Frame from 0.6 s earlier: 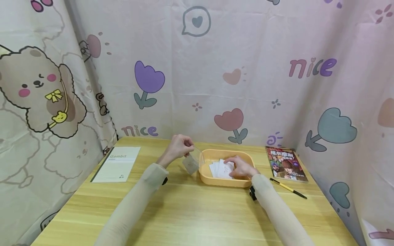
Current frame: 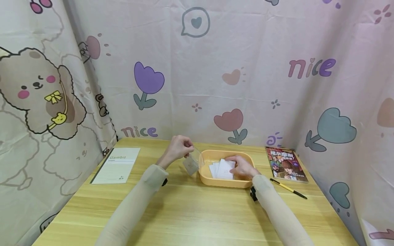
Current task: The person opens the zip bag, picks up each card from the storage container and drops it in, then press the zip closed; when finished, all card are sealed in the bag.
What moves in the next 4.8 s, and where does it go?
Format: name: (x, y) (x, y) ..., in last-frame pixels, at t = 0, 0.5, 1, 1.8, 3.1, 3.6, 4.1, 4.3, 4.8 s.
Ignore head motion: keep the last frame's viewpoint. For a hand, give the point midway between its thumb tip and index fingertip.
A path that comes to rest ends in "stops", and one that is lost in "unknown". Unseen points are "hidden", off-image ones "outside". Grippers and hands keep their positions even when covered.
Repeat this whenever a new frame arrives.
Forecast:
white paper card: (226, 169) (226, 167) (224, 165) (223, 155) (209, 150) (206, 153) (201, 155) stops
right hand: (224, 167) (225, 161) (224, 157) (227, 151) (216, 152) (211, 154) (205, 155) stops

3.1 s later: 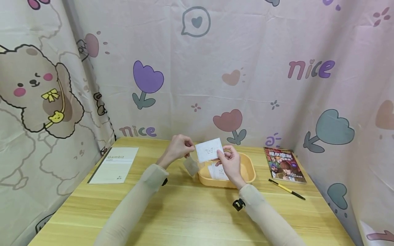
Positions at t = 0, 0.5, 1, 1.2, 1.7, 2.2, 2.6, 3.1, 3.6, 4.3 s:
white paper card: (209, 150) (206, 154) (201, 156) (201, 155) (200, 156) (196, 159) hidden hidden hidden hidden
right hand: (216, 152) (210, 154) (205, 155) (205, 154) (202, 155) (200, 157) (199, 160) (206, 158) (213, 157) (221, 168)

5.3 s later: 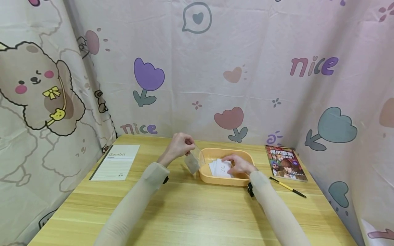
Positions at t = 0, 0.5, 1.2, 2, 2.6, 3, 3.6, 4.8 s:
white paper card: (223, 168) (225, 167) (223, 161) (216, 151) (215, 150) (213, 149) (213, 147) (200, 158)
right hand: (222, 169) (225, 165) (226, 153) (222, 146) (223, 146) (220, 145) (220, 145) (205, 156)

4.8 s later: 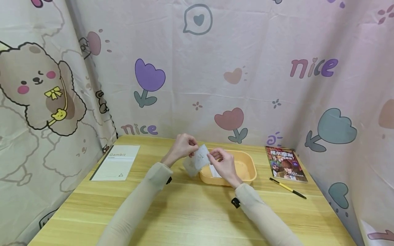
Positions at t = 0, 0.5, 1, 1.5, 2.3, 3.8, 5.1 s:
right hand: (205, 156) (203, 158) (199, 159) (199, 162) (213, 155) (223, 171) (223, 170)

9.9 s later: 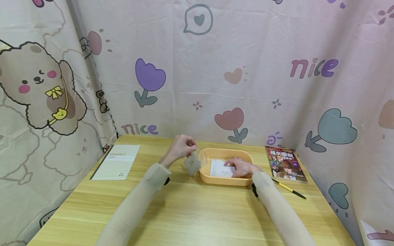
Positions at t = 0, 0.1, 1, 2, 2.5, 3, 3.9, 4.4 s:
white paper card: (223, 169) (223, 169) (223, 167) (222, 146) (216, 146) (213, 147) (204, 156) (198, 159)
right hand: (225, 173) (225, 173) (224, 165) (228, 143) (224, 142) (220, 143) (207, 151) (202, 157)

